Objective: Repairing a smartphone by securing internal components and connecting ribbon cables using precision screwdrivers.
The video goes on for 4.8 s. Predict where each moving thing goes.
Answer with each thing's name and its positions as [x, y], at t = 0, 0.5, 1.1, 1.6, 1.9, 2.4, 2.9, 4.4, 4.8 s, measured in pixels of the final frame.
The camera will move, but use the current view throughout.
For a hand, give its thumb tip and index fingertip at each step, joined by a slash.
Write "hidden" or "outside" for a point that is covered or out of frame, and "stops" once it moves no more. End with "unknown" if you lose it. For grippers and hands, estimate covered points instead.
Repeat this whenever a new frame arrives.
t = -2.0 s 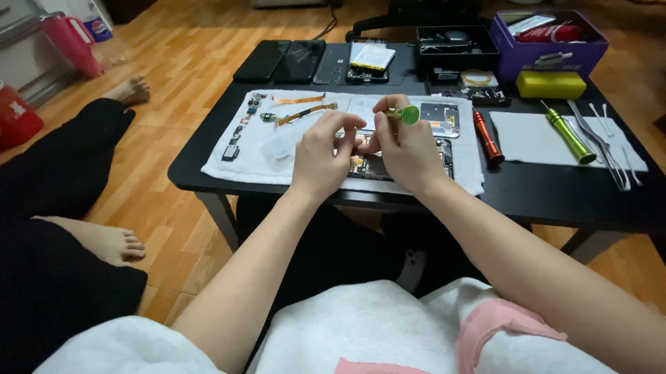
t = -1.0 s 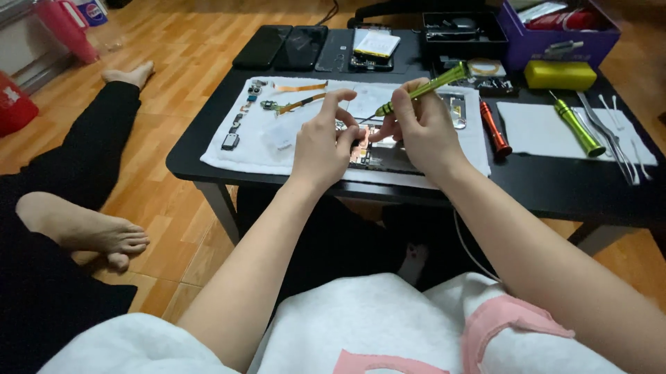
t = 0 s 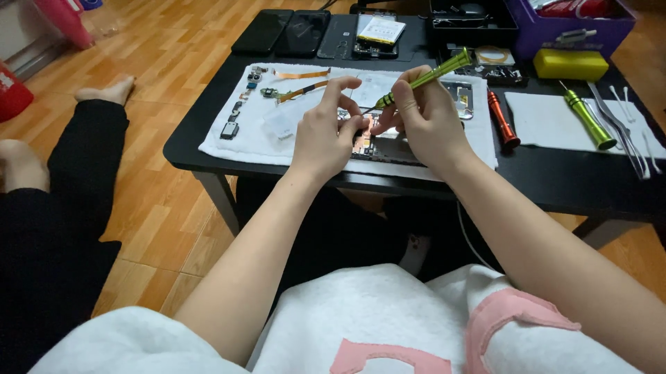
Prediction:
green precision screwdriver: [419, 82] [411, 69] [417, 74] [420, 85] [433, 72] [420, 94] [403, 113] [429, 87] [433, 84]
left hand: [361, 118]/[360, 85] [344, 112]/[358, 83] [344, 115]/[357, 82] [346, 109]/[374, 92] [354, 98]/[376, 87] [356, 97]/[370, 97] [353, 105]/[369, 107] [374, 130]/[366, 131] [365, 131]/[362, 130]
right hand: [396, 81]/[397, 95] [387, 76]/[389, 86] [393, 76]/[395, 91] [397, 87]/[395, 99] [410, 72]/[408, 85] [390, 97]/[383, 103] [380, 115]/[370, 111] [409, 88]/[400, 101] [413, 85]/[405, 98]

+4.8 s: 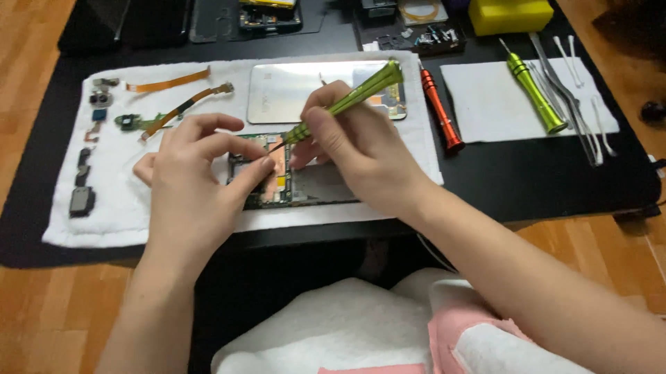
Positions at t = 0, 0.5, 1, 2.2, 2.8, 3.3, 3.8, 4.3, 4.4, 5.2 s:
green precision screwdriver: [340, 106] [321, 41] [273, 68] [229, 81] [248, 71] [262, 81] [278, 80] [271, 73] [274, 71] [282, 74]
left hand: [271, 161]/[266, 161] [263, 136]/[257, 140] [246, 154]/[242, 153] [254, 155]/[248, 151] [246, 159]/[239, 157] [233, 155]/[231, 154] [246, 149]/[240, 155] [238, 148]/[235, 153] [237, 148]/[237, 151] [234, 151]/[235, 146]
right hand: [311, 116]/[308, 126] [299, 28]/[310, 49] [230, 90]/[251, 98] [222, 139]/[230, 137] [215, 114]/[231, 117] [212, 109]/[233, 110] [232, 99]/[250, 118] [227, 95]/[244, 108] [231, 92]/[247, 103] [234, 99]/[250, 106]

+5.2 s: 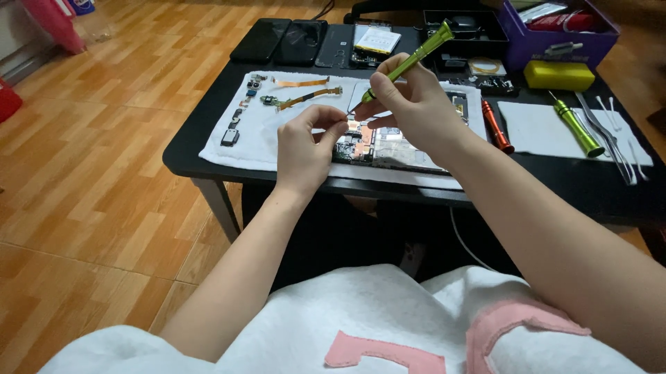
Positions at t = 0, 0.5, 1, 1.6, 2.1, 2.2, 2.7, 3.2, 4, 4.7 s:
green precision screwdriver: [404, 66] [396, 72] [395, 70] [393, 68] [388, 64] [387, 66] [391, 69] [402, 72] stops
left hand: [347, 123]/[348, 120] [347, 123]/[349, 120] [347, 124]/[348, 121] [353, 128]/[350, 127] [356, 131]/[353, 129] [354, 134]/[353, 130] [347, 136]/[355, 134] [345, 125]/[351, 122] stops
right hand: [372, 75]/[375, 86] [364, 86]/[367, 90] [362, 90]/[368, 94] [366, 93]/[368, 96] [363, 90]/[367, 89] [361, 92]/[367, 90] [364, 96]/[369, 97] [373, 85]/[377, 89] [366, 86]/[370, 87] [369, 93]/[369, 91]

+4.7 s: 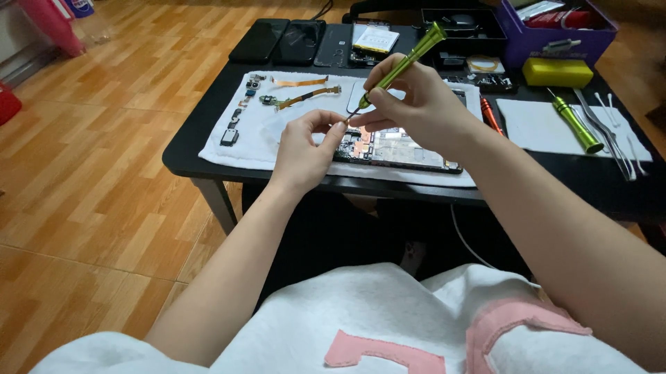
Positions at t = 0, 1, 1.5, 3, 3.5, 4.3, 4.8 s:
green precision screwdriver: [399, 69] [387, 70] [387, 70] [376, 81] [373, 80] stops
left hand: [343, 122]/[348, 123] [346, 129]/[350, 128] [350, 136]/[355, 134] [351, 151]/[355, 145] [351, 151]/[354, 148] [352, 144]/[353, 146] [358, 142]/[355, 147]
right hand: [369, 91]/[369, 89] [362, 96]/[360, 96] [360, 97]/[364, 96] [357, 108]/[362, 106] [356, 112]/[358, 112] stops

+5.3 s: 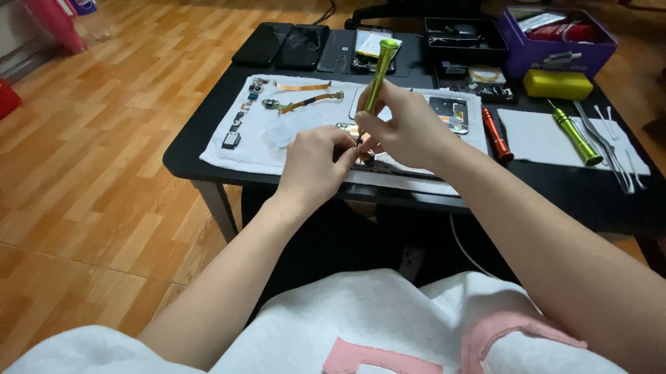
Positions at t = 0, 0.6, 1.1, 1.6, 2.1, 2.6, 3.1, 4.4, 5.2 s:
green precision screwdriver: [376, 87] [373, 88] [374, 95] [392, 93] [388, 100] [396, 99] [401, 96] [398, 98] [385, 90]
left hand: [356, 150]/[361, 148] [351, 149]/[352, 155] [347, 150]/[354, 155] [336, 136]/[349, 137] [346, 154]/[350, 141] [342, 151]/[349, 144] [361, 150]/[354, 151] [353, 150]/[352, 152] [351, 150]/[355, 153]
right hand: [359, 115]/[356, 109] [358, 116]/[361, 116] [357, 123]/[360, 120] [365, 116]/[373, 115] [363, 123]/[368, 120] [368, 115]/[373, 115] [370, 111]/[377, 114] [368, 113]/[376, 114] [363, 111]/[370, 110]

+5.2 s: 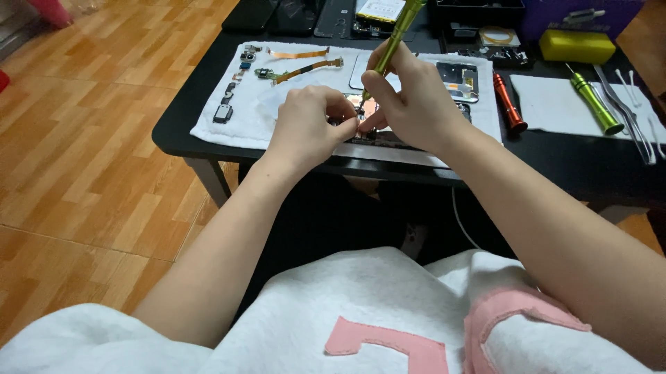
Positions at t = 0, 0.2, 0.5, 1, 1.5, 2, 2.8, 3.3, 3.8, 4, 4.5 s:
green precision screwdriver: [388, 52] [390, 51] [400, 52] [404, 55] [393, 52] [386, 52] [386, 55] [384, 57] [388, 55] [396, 56] [401, 54]
left hand: [351, 122]/[356, 125] [351, 122]/[356, 122] [355, 121]/[359, 122] [355, 122]/[358, 125] [338, 120]/[358, 124] [343, 123]/[362, 122] [341, 119]/[348, 111] [349, 121]/[347, 108] [352, 123]/[351, 121] [356, 123]/[355, 124] [355, 121]/[357, 123]

